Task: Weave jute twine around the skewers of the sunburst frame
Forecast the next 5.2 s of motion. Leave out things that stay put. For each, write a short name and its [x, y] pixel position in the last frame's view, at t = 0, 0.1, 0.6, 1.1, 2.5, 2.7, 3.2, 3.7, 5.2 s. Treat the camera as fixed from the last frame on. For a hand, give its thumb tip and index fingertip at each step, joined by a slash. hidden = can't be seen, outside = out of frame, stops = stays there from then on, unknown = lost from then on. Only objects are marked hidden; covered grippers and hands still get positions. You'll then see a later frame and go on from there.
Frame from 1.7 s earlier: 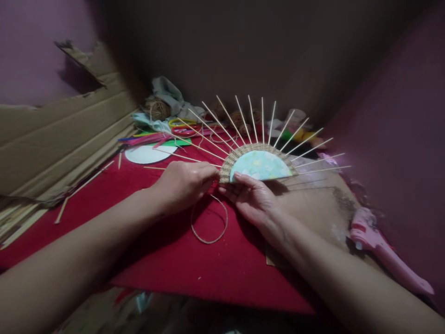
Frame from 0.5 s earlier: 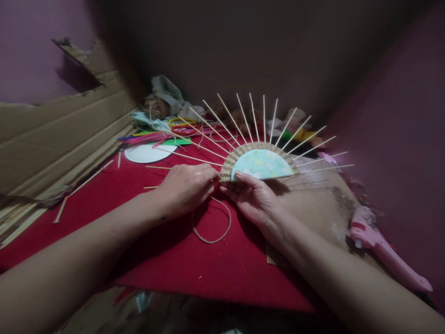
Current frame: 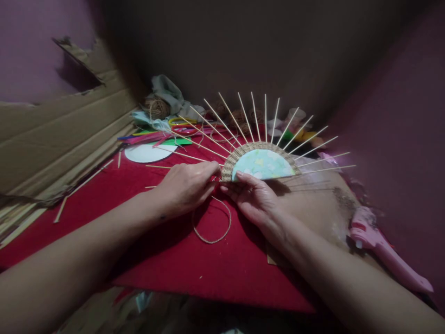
sunburst frame of skewers with woven half-disc: [261, 156] [261, 156] [262, 157] [263, 157] [263, 157] [264, 156] [265, 155] [264, 155] [275, 150]
thin looped jute twine strand: [212, 219] [212, 219] [212, 221] [212, 221] [213, 220] [212, 219] [211, 222] [210, 222] [209, 204]
left hand: [215, 183]/[215, 180] [216, 184]/[216, 179] [218, 182]/[218, 180] [220, 183]/[217, 181] [217, 172]/[215, 167] [211, 159]/[209, 151] [221, 181]/[219, 178] [220, 181]/[217, 182] [138, 97]/[150, 114]
right hand: [235, 175]/[237, 172] [235, 175]/[238, 172] [236, 174]/[238, 171] [235, 174]/[238, 172] [238, 174]/[239, 172] [237, 174]/[239, 172] [237, 172]/[240, 171] [236, 174]/[238, 172] [243, 168]/[248, 167]

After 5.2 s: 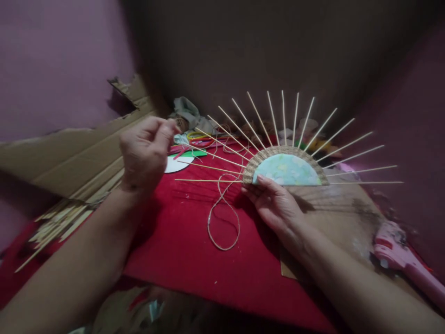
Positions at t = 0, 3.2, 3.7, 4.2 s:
sunburst frame of skewers with woven half-disc: [286, 161] [306, 161] [307, 162] [313, 161]
red and yellow scissors: [202, 136] hidden [197, 194] [220, 204]
right hand: [255, 178]/[260, 177] [269, 182]/[273, 179] [269, 180]/[273, 177] [273, 176]/[279, 174]

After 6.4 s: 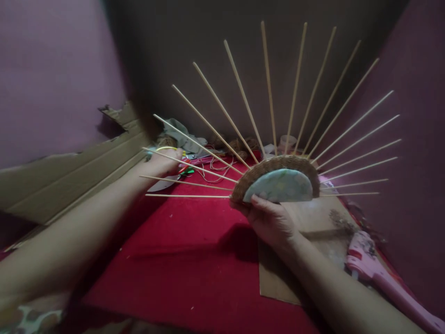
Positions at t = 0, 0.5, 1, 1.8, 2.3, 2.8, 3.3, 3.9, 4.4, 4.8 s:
sunburst frame of skewers with woven half-disc: [276, 172] [276, 176] [273, 176] [271, 178] [268, 180] [268, 180] [265, 180] [243, 175] [236, 179] [235, 179]
red and yellow scissors: [182, 161] [186, 171] [192, 184] stops
thin looped jute twine strand: [211, 171] [220, 168] [220, 168] [220, 168] [220, 168] [220, 168] [220, 168] hidden hidden hidden
right hand: [252, 198]/[258, 195] [251, 201]/[260, 204] [249, 198]/[249, 195] [245, 198]/[247, 198] [240, 201]/[242, 199] [240, 202]/[240, 200] [237, 202]/[236, 207] [259, 185]/[255, 179] [257, 190]/[249, 182] [256, 190]/[247, 181]

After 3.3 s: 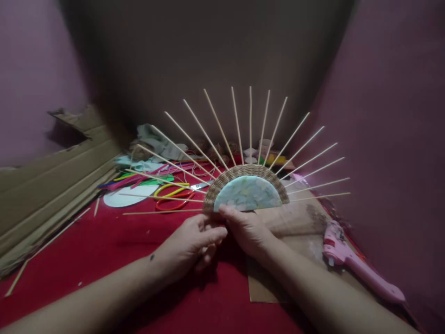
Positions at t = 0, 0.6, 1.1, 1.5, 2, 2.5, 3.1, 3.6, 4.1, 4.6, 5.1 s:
sunburst frame of skewers with woven half-disc: [247, 182] [225, 179] [219, 183] [218, 184] [219, 185] [220, 184] stops
left hand: [227, 228]/[225, 231] [203, 197]/[206, 201] [207, 202]/[206, 202] [206, 201]/[206, 202] [205, 203]/[206, 203] [219, 222]/[214, 222] [220, 228]/[220, 224] [219, 233]/[221, 226] [216, 235]/[218, 226] [216, 230]/[216, 225] [218, 235]/[217, 227]
right hand: [221, 207]/[220, 212] [242, 188]/[238, 182] [240, 192]/[231, 185] [239, 193]/[229, 185] [236, 199]/[228, 189] [239, 191]/[230, 187] [239, 190]/[230, 187] [237, 194]/[230, 187] stops

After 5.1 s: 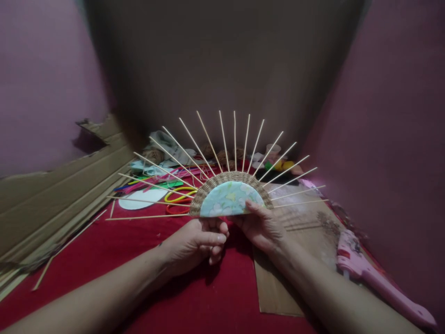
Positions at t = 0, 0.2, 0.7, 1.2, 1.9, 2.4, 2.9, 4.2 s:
sunburst frame of skewers with woven half-disc: [232, 188] [231, 188] [229, 190] [229, 191] [216, 184] [212, 184] [211, 187] hidden
left hand: [227, 240]/[226, 232] [227, 241]/[225, 232] [227, 227]/[223, 235] [226, 228]/[221, 229] [206, 202]/[204, 201] [203, 206]/[202, 203] unknown
right hand: [244, 200]/[239, 189] [245, 200]/[239, 189] [246, 198]/[240, 190] [245, 198]/[239, 190] [247, 196]/[243, 192] [246, 196]/[242, 191] [242, 197]/[237, 195] [229, 212]/[225, 202]

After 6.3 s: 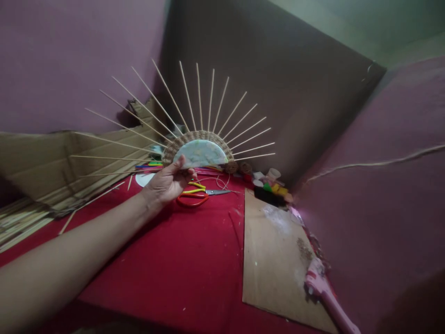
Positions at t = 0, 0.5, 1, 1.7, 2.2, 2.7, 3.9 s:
sunburst frame of skewers with woven half-disc: [199, 147] [197, 144] [195, 140] [214, 172] [216, 179] [218, 178] [231, 187]
jute twine length from small ball: hidden hidden hidden [260, 224] [256, 219] [229, 209] [234, 238]
left hand: [187, 155]/[183, 160] [186, 155]/[183, 158] [183, 153]/[180, 156] [202, 178]/[201, 179] [205, 185]/[205, 186] stops

